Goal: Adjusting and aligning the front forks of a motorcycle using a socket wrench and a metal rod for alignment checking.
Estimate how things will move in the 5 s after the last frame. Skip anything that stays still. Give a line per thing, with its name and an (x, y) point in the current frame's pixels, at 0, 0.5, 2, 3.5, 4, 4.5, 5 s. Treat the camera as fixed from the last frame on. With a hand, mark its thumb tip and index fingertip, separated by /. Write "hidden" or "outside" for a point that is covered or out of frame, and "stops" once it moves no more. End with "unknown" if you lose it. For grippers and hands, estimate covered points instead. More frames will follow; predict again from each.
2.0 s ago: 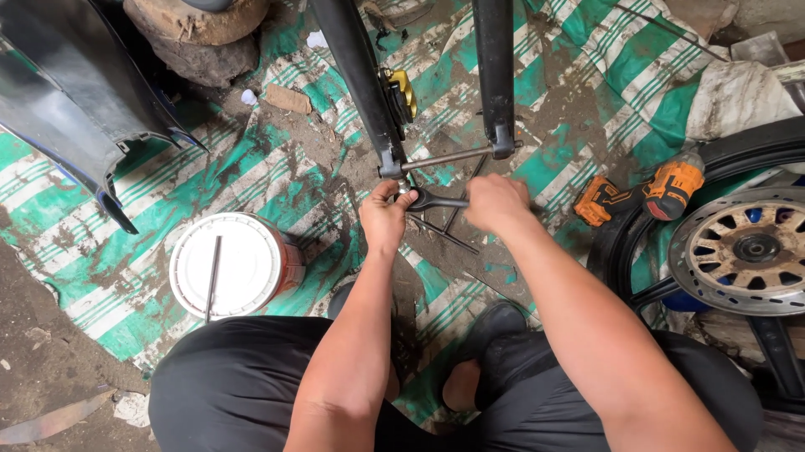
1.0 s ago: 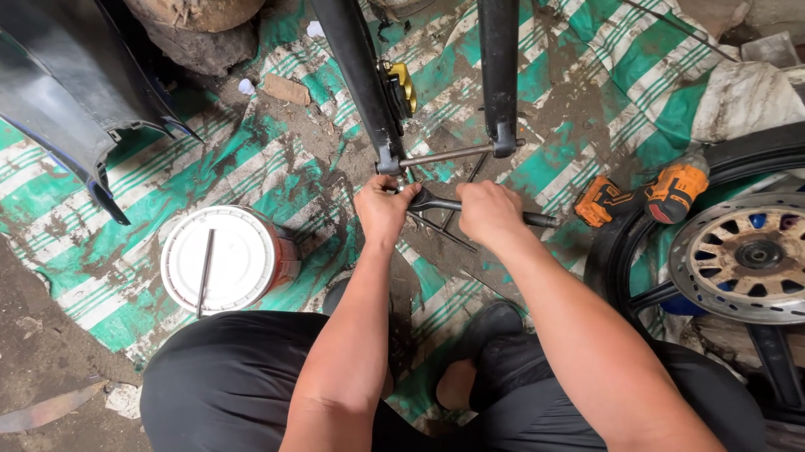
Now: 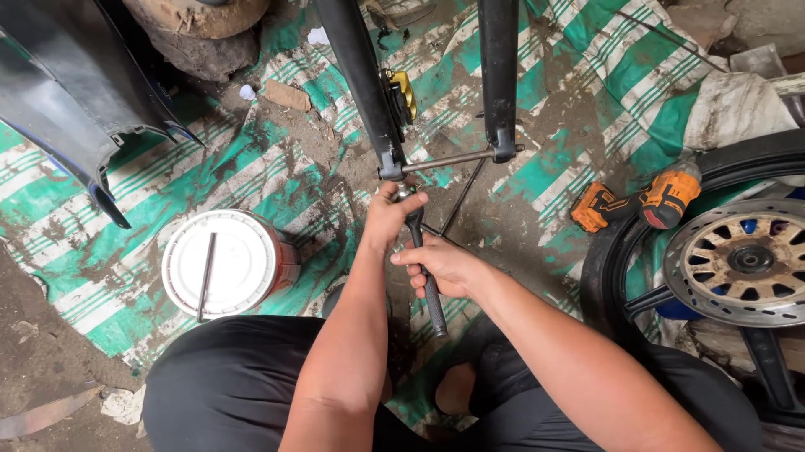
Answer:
ratchet socket wrench: (423, 261) (421, 260) (423, 257) (278, 221) (169, 272) (214, 298) (213, 273)
left hand: (430, 197)/(415, 186) (344, 154)/(358, 140) (401, 184)/(404, 181) (298, 141)/(278, 122) (185, 176)/(172, 166) (234, 212)/(230, 214) (220, 244)/(195, 209)
right hand: (395, 259)/(407, 247) (393, 258)/(406, 247) (392, 251)/(406, 247) (301, 274)/(266, 191) (341, 290)/(331, 275) (382, 301)/(378, 289) (570, 160)/(563, 133)

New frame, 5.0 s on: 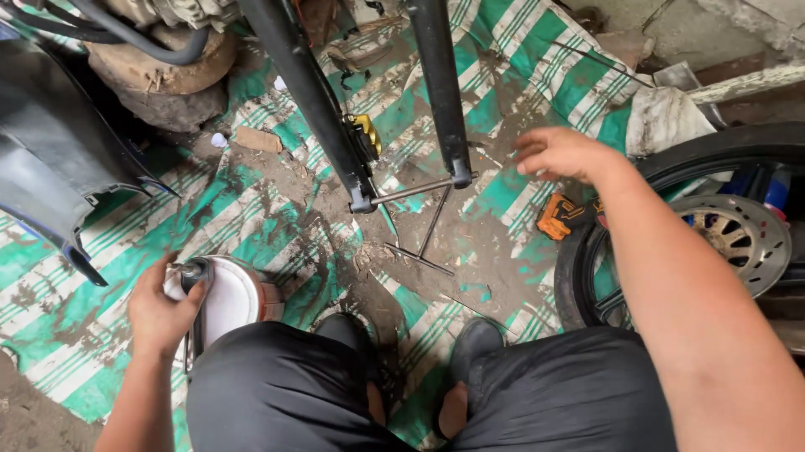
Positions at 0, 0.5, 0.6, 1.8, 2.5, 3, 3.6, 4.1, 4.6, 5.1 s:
metal axle rod: (411, 191) (411, 191) (411, 191) (419, 197) (364, 216) (326, 215) (156, 175) (166, 315) (187, 288) (187, 288)
black and chrome fork leg: (439, 69) (439, 69) (439, 69) (459, 84) (472, 92) (463, 69) (461, 64) (458, 61) (421, 31) (408, 6)
left hand: (201, 287)/(173, 255) (316, 213)/(305, 213) (352, 200)/(322, 212) (370, 206)/(368, 222) (305, 233)/(312, 236) (275, 233)/(280, 229) (109, 208)/(120, 224) (179, 361)/(171, 361) (194, 217)/(161, 197) (481, 67)/(431, 71)
right hand: (524, 170)/(515, 146) (483, 198)/(487, 165) (476, 188)/(483, 154) (465, 194)/(497, 198) (471, 204)/(467, 152) (484, 204)/(471, 142) (490, 212)/(478, 179) (490, 189)/(472, 151) (450, 194)/(439, 146) (428, 176)/(438, 175)

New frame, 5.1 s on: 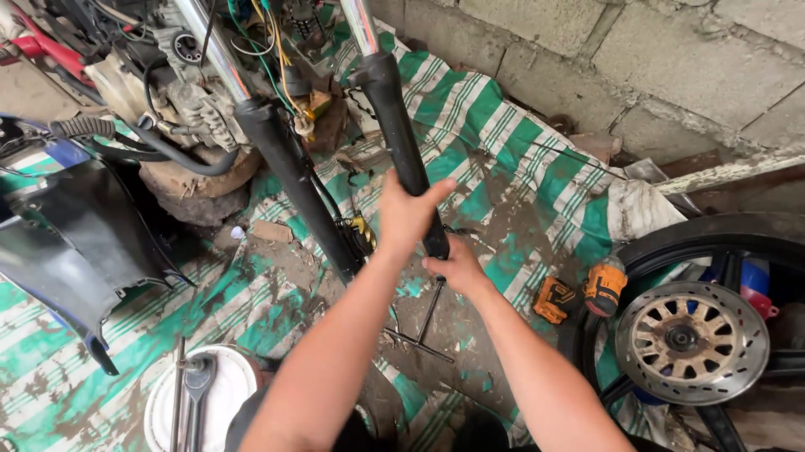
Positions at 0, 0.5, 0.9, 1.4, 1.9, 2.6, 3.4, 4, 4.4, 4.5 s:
black and chrome fork leg: (396, 126) (406, 129) (405, 133) (412, 136) (404, 135) (405, 136) (406, 141) (408, 133) stops
left hand: (458, 181)/(416, 179) (453, 194)/(441, 190) (452, 188)/(434, 194) (464, 206)/(453, 200) (470, 185)/(430, 187) (466, 185)/(421, 181) (466, 179)/(422, 180) (452, 192)/(443, 182) (454, 190)/(438, 179) (453, 204)/(439, 181)
right hand: (419, 265)/(428, 264) (428, 261)/(442, 254) (423, 277)/(435, 248) (424, 290)/(435, 252) (429, 278)/(424, 251) (422, 267)/(429, 239) (442, 254)/(432, 240) (423, 276)/(440, 255) (427, 260)/(442, 254) (428, 259)/(447, 255)

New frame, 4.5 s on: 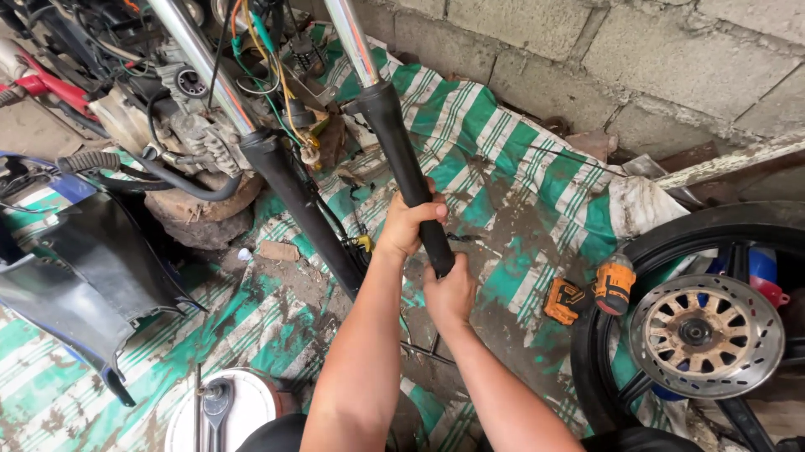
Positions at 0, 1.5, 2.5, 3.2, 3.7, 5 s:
left hand: (448, 212)/(433, 190) (443, 211)/(427, 186) (434, 194)/(423, 177) (425, 202)/(420, 177) (431, 168)/(412, 175) (436, 170)/(426, 150)
right hand: (427, 267)/(446, 262) (423, 265)/(438, 257) (424, 281)/(444, 258) (416, 266)/(437, 256) (424, 276)/(433, 278) (424, 282)/(438, 263)

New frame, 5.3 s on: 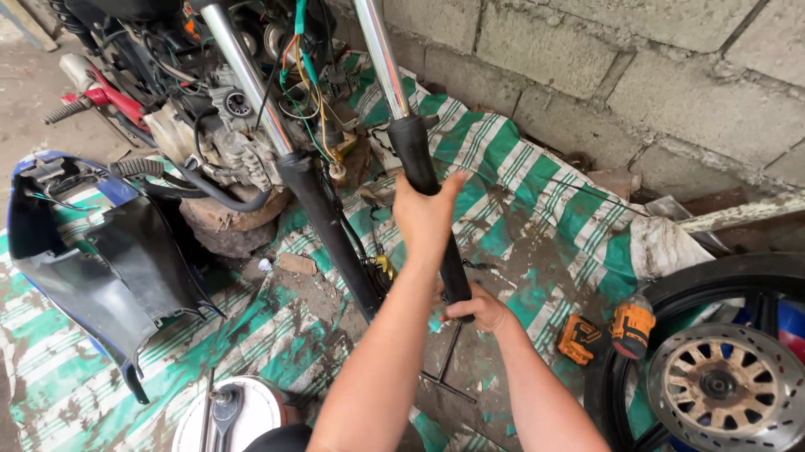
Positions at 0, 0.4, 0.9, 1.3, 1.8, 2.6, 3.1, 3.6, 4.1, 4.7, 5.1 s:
black and chrome fork leg: (421, 173) (419, 165) (422, 164) (425, 165) (421, 170) (417, 170) (408, 161) (409, 167) (401, 164) (398, 168) (403, 163)
left hand: (462, 175)/(423, 177) (454, 194)/(440, 171) (458, 163)/(421, 169) (460, 193)/(446, 169) (450, 166)/(430, 174) (457, 166)/(422, 174) (448, 185)/(433, 165) (450, 182)/(420, 183) (447, 188)/(423, 177) (451, 209)/(433, 198) (469, 192)/(413, 191)
right hand: (444, 314)/(440, 290) (444, 289)/(464, 278) (446, 302)/(455, 282) (446, 300)/(473, 287) (489, 264)/(459, 284) (486, 273)/(450, 277) (471, 273)/(456, 271) (473, 272)/(443, 276) (468, 270)/(443, 269) (461, 272)/(456, 278) (472, 262)/(445, 274)

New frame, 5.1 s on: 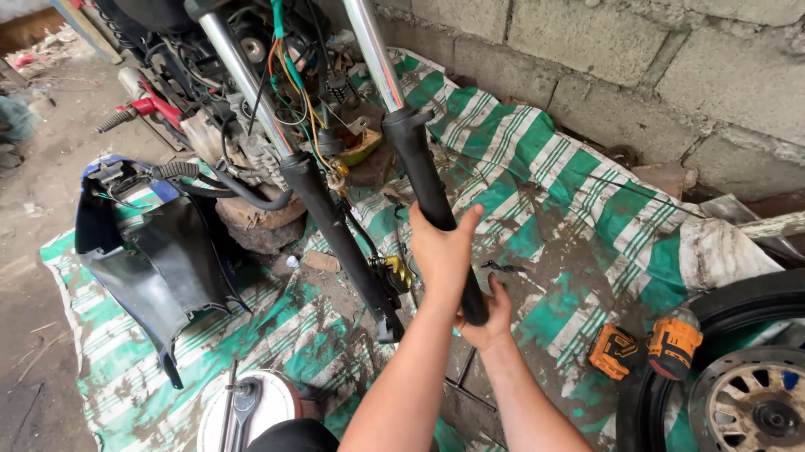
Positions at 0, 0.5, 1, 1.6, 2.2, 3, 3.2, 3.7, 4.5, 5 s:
black and chrome fork leg: (423, 173) (417, 174) (418, 177) (423, 179) (423, 175) (425, 181) (439, 173) (430, 180) (437, 181) (433, 174)
left hand: (483, 206)/(429, 203) (469, 227)/(450, 214) (471, 214)/(441, 225) (478, 217)/(428, 217) (475, 239)/(462, 219) (468, 238)/(458, 220) (469, 211)/(427, 198) (467, 218)/(451, 197) (470, 229)/(460, 198) (458, 211)/(439, 205)
right hand: (495, 276)/(467, 287) (486, 276)/(472, 273) (490, 279)/(471, 285) (513, 280)/(474, 280) (489, 281)/(474, 283) (444, 318)/(462, 310) (454, 329)/(457, 297) (450, 313)/(478, 300) (455, 307)/(478, 297) (466, 330)/(471, 287)

